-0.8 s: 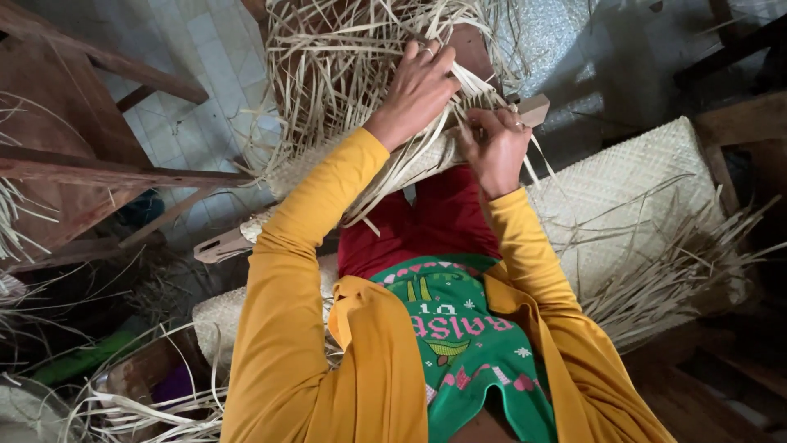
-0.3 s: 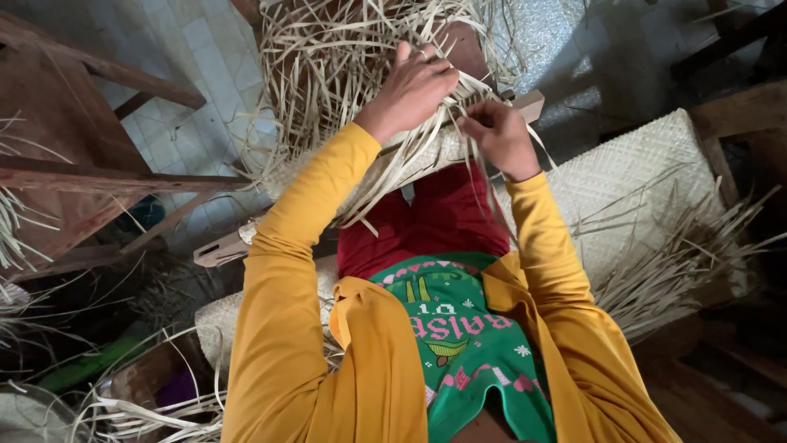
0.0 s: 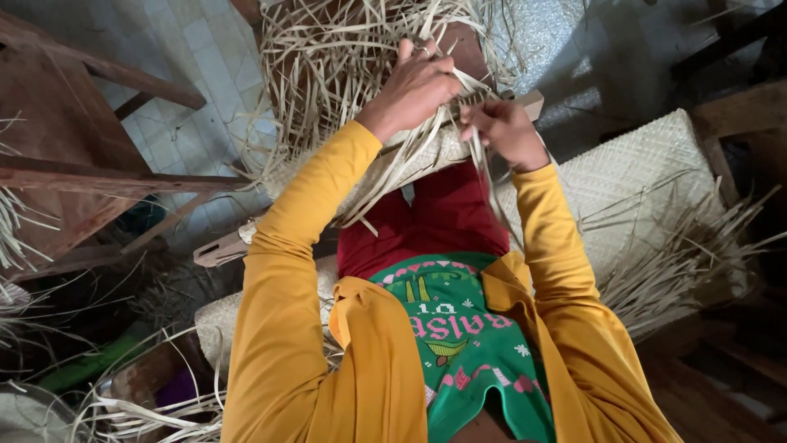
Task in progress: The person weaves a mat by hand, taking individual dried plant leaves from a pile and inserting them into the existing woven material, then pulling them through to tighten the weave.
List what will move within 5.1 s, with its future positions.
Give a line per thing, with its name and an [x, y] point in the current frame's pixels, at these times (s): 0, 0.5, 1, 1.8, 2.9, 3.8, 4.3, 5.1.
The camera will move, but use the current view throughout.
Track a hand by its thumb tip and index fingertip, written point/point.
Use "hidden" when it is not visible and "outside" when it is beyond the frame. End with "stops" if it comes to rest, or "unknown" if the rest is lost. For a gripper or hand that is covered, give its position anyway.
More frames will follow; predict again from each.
long dried leaf strip: [481, 158] [520, 125] [544, 107] [581, 80] [532, 36] [510, 111] [519, 85] [562, 52]
right hand: [467, 113]/[461, 117] [513, 80]/[502, 90] [614, 48]/[573, 51] [491, 70]/[489, 37] [455, 64]/[455, 56] [454, 86]/[447, 80] [462, 93]/[456, 87] [457, 84]/[453, 74]

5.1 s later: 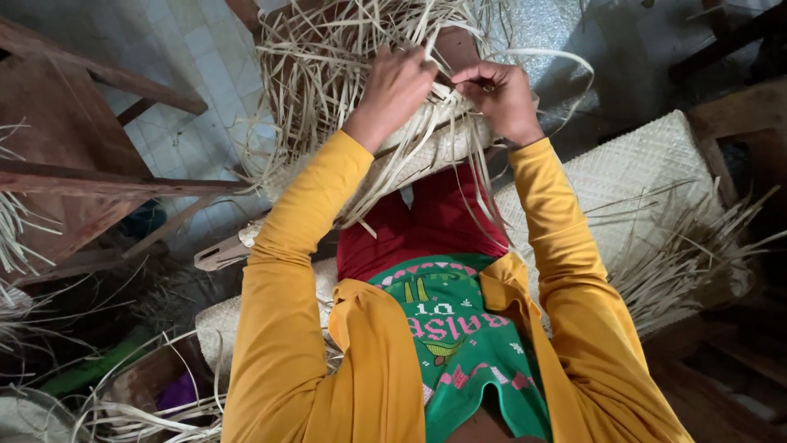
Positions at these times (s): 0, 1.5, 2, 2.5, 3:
pale dried leaf strip: hidden hidden [754, 259] [707, 252] [746, 168]
left hand: [418, 81]/[427, 67] [395, 88]/[413, 72] [448, 91]/[480, 81] [491, 105]/[511, 114] [652, 178]/[718, 183]
right hand: [456, 87]/[452, 77] [637, 283]/[647, 289] [654, 303]/[660, 302] [657, 293]/[657, 294] [712, 228]/[711, 224]

